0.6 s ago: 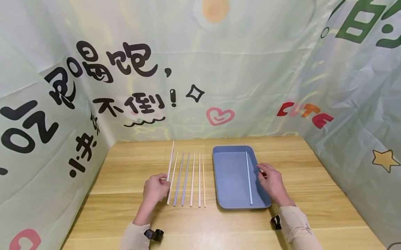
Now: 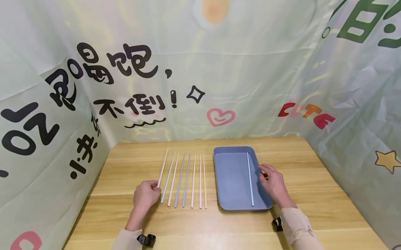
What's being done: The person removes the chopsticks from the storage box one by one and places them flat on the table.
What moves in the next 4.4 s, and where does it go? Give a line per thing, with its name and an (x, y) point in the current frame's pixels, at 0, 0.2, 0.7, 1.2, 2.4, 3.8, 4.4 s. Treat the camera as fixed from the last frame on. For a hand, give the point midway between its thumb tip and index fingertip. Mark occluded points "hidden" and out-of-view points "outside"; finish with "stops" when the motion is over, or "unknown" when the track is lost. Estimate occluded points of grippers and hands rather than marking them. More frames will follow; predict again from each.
left hand: (160, 187) (161, 187) (161, 187) (167, 181) (241, 177) (255, 188) (252, 187)

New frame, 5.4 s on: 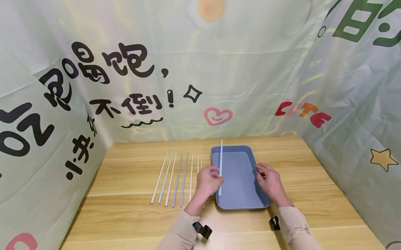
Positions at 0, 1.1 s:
light blue chopstick: (221, 167) (164, 169)
left hand: (225, 176) (166, 177)

